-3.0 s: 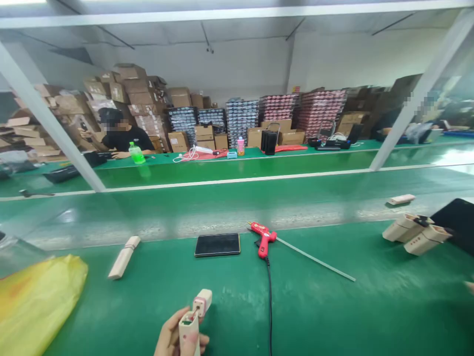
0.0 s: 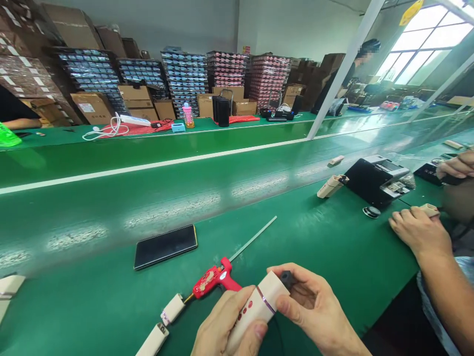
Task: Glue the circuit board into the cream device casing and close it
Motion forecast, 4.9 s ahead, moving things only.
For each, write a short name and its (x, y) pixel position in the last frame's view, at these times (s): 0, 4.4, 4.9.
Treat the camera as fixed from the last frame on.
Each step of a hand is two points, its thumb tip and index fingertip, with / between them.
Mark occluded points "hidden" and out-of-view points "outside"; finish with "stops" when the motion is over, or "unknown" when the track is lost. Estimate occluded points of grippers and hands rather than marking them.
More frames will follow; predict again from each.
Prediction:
cream device casing with black tip: (256, 311) (227, 346) (222, 350)
right hand: (274, 300)/(267, 277) (242, 335)/(237, 325) (241, 325)/(244, 310)

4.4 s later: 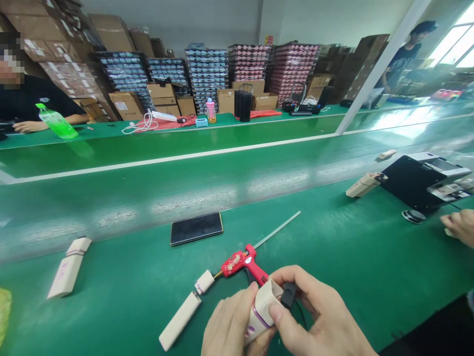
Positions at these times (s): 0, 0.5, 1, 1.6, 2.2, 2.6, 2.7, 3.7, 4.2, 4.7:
cream device casing with black tip: (262, 311) (258, 312) (260, 308) (261, 310) (262, 308) (264, 317) (264, 318) (380, 219) (411, 192) (370, 186)
right hand: (272, 307)/(267, 298) (273, 298)/(274, 287) (284, 308)/(277, 295) (269, 286)/(269, 305) (271, 294)/(270, 291) (280, 315)/(270, 292) (279, 317)/(269, 294) unknown

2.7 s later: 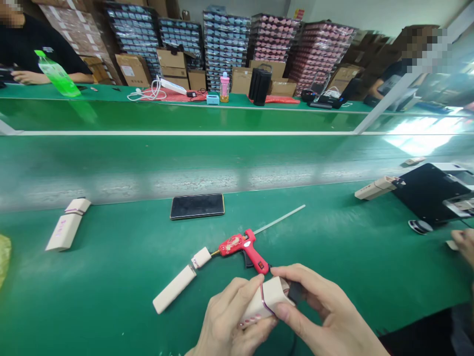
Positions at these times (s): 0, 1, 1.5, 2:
cream device casing with black tip: (263, 301) (396, 221) (434, 199) (390, 187)

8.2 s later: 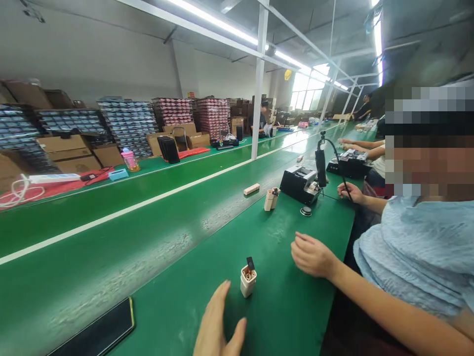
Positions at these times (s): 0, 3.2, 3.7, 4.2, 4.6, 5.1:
red hot glue gun: hidden hidden (222, 263) (192, 257) (195, 267) (200, 279)
cream device casing with black tip: (248, 280) hidden outside outside hidden hidden

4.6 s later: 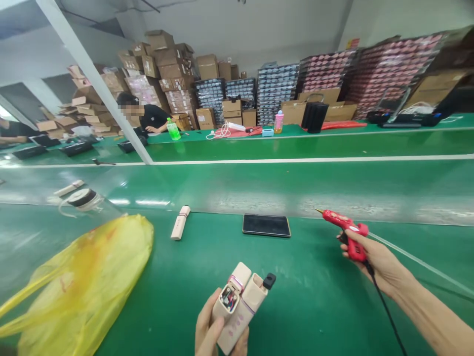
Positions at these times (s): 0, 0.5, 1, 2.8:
red hot glue gun: (348, 229) (349, 242) (353, 246) (400, 280)
cream device casing with purple band: (230, 296) (231, 305) (232, 314) (261, 305)
cream device casing with black tip: (244, 313) (244, 322) (244, 331) hidden
right hand: (341, 234)/(338, 236) (335, 248)/(333, 244) (340, 252)/(336, 249) (392, 294)/(374, 292)

